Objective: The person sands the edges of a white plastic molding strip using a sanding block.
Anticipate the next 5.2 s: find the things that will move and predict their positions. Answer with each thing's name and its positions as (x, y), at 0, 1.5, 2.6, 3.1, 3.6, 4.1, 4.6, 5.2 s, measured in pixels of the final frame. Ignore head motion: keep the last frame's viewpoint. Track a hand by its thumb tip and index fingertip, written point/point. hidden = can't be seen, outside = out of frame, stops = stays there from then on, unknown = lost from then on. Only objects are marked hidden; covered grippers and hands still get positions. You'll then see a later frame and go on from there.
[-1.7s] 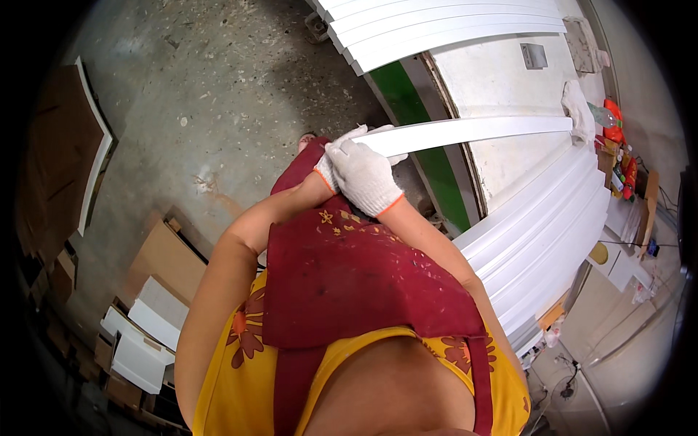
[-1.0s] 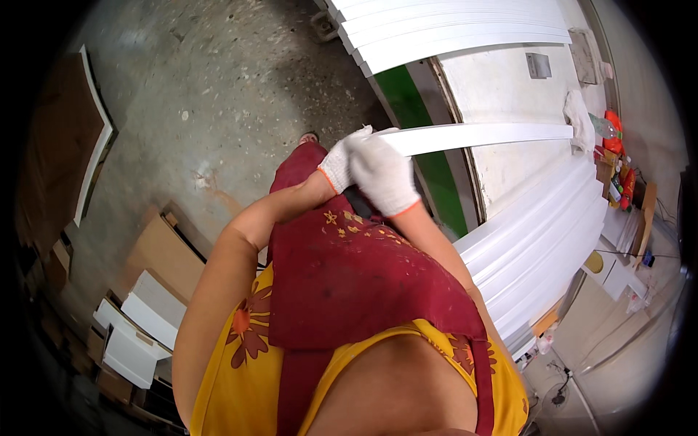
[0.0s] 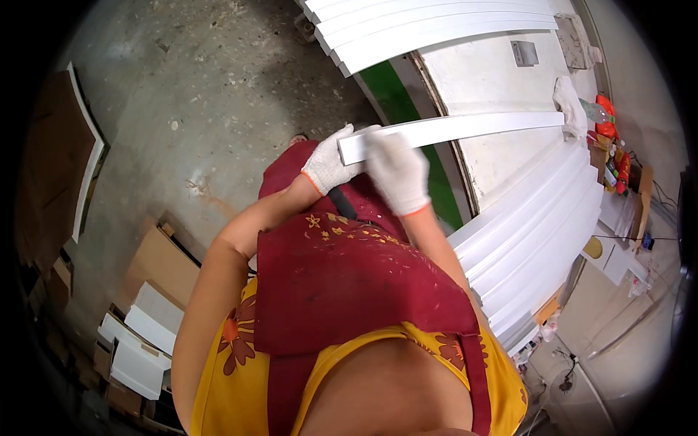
long white molding strip: (458, 126) (465, 128) (435, 130) (428, 129) (421, 133) (411, 139) (418, 133) (433, 127)
gray sanding block: (525, 53) (525, 53) (525, 53) (525, 53) (525, 53) (525, 53) (509, 52) (550, 143)
thin dark knife blade: hidden (372, 162) hidden (505, 130) (557, 138) (550, 101) (552, 110) (552, 110)
left hand: (351, 125)/(379, 129) (343, 143)/(360, 131) (290, 177)/(293, 142) (280, 181)/(287, 149) (269, 185)/(272, 153) (275, 183)/(268, 155) (277, 194)/(275, 162) (294, 184)/(299, 155)
right hand: (379, 148)/(376, 134) (386, 149)/(382, 139) (391, 157)/(389, 149) (490, 138)/(487, 130) (552, 144)/(552, 139) (544, 103)/(544, 100) (508, 63)/(518, 49) (548, 149)/(544, 127)

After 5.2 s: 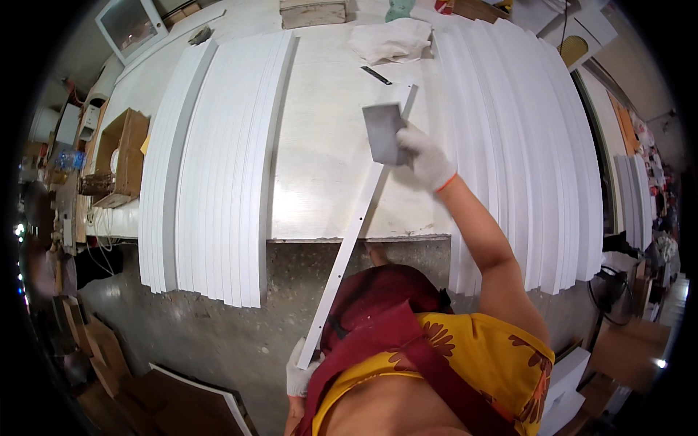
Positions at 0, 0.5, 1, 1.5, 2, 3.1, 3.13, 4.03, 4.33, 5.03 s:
long white molding strip: (356, 222) (352, 219) (360, 219) (361, 219) (360, 225) (350, 236) (348, 240) (343, 255) (350, 231) (351, 236)
gray sanding block: (385, 133) (400, 93) (391, 106) (385, 107) (367, 154) (295, 353) (293, 355) (337, 250) (316, 289) (347, 195)
left hand: (320, 360)/(310, 341) (314, 362)/(308, 345) (315, 365)/(305, 345) (317, 361)/(306, 341) (320, 349)/(307, 332) (328, 320)/(317, 307) (327, 319)/(317, 307) (337, 315)/(326, 297) (334, 320)/(321, 300) (308, 361)/(314, 349)
right hand: (390, 141)/(374, 121) (400, 105)/(405, 83) (391, 124)/(394, 97) (385, 124)/(387, 100) (372, 171)/(370, 149) (312, 346)/(295, 335) (312, 357)/(290, 348) (345, 259)/(331, 239) (332, 294)/(313, 278) (351, 211)/(344, 181)

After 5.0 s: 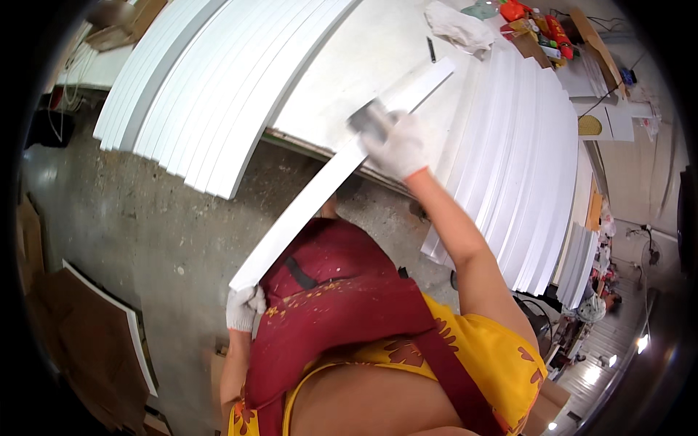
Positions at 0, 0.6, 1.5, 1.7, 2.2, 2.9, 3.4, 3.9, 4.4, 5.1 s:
long white molding strip: (342, 166) (346, 167) (343, 164) (338, 166) (349, 152) (339, 157) (330, 171) (328, 171) (337, 163) (326, 174)
gray sanding block: (371, 121) (449, 59) (402, 105) (448, 67) (307, 185) (322, 180) (291, 224) (261, 251) (289, 207) (338, 156)
left hand: (248, 287)/(256, 276) (218, 284)/(246, 277) (215, 284)/(242, 278) (220, 280)/(244, 275) (226, 261)/(257, 249) (249, 235)/(268, 215) (255, 232)/(273, 211) (259, 233)/(272, 210) (257, 232)/(275, 212) (257, 245)/(271, 231)
right hand: (364, 138)/(372, 109) (444, 60)/(452, 51) (400, 108)/(415, 86) (440, 71)/(456, 60) (316, 207)/(307, 187) (321, 198)/(320, 166) (300, 242)/(285, 213) (275, 263)/(251, 245) (294, 223)/(282, 197) (340, 172)/(334, 148)

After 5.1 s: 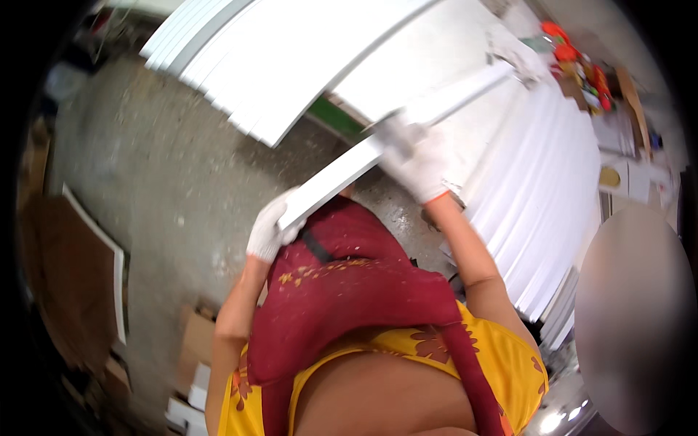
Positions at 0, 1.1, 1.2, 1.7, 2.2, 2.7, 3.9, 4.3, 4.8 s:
long white molding strip: (371, 150) (366, 156) (362, 158) (385, 134) (364, 143) (374, 137) (369, 139) stops
gray sanding block: (392, 135) (488, 73) (478, 76) (359, 150) (305, 193) (312, 172) (485, 50) (466, 53) (445, 69)
left hand: (284, 202)/(300, 193) (243, 236)/(252, 246) (243, 236)/(253, 247) (261, 213)/(273, 220) (277, 202)/(291, 197) (274, 208)/(292, 205) (243, 241)/(263, 244) (268, 248)/(263, 249) (255, 244)/(262, 247)
right hand: (389, 151)/(390, 127) (478, 78)/(491, 69) (468, 83)/(482, 72) (355, 178)/(356, 144) (316, 213)/(302, 184) (319, 189)/(312, 157) (481, 49)/(491, 45) (461, 63)/(469, 50) (444, 81)/(444, 68)

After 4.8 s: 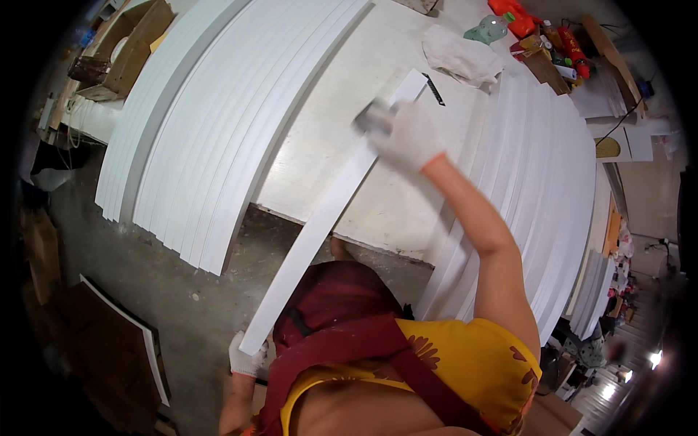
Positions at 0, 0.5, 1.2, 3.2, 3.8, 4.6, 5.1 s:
long white molding strip: (330, 208) (326, 210) (325, 217) (315, 241) (306, 260) (308, 248) (307, 245)
gray sanding block: (373, 120) (394, 80) (410, 87) (268, 299) (306, 241) (255, 330) (255, 333)
left hand: (247, 334)/(254, 335) (256, 337)/(254, 340) (241, 333)/(257, 330) (262, 308)/(283, 296) (261, 307)/(284, 295) (255, 305)/(273, 291) (265, 305)/(274, 287)
right hand: (375, 136)/(373, 117) (390, 93)/(394, 81) (396, 102)/(412, 83) (279, 313)/(261, 293) (313, 256)/(298, 232) (268, 337)/(247, 328) (275, 341)/(251, 335)

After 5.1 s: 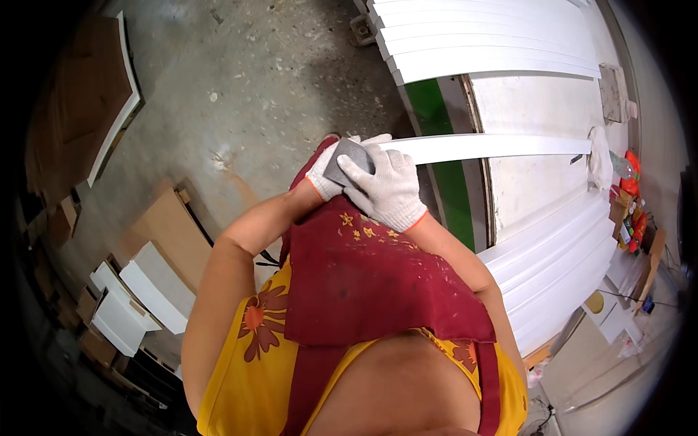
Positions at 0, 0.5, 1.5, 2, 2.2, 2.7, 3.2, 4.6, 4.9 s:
long white molding strip: (469, 145) (478, 145) (468, 137) (460, 137) (461, 135) (467, 129) (451, 120) (448, 129) (462, 133)
gray sanding block: (348, 163) (357, 166) (562, 141) (580, 138) (554, 125) (535, 121) (586, 136) (428, 157) (540, 130)
left hand: (367, 149)/(388, 144) (357, 148)/(377, 143) (320, 181)/(334, 161) (317, 174)/(330, 163) (318, 173)/(331, 164) (327, 178)/(328, 176) (311, 144)/(311, 153) (309, 154)/(315, 166) (341, 149)/(345, 159)
right hand: (355, 189)/(347, 161) (365, 185)/(357, 160) (554, 144)/(566, 140) (577, 138)/(586, 139) (548, 127)/(554, 122) (528, 124)/(534, 115) (581, 133)/(590, 138) (418, 182)/(431, 156) (520, 138)/(528, 123)

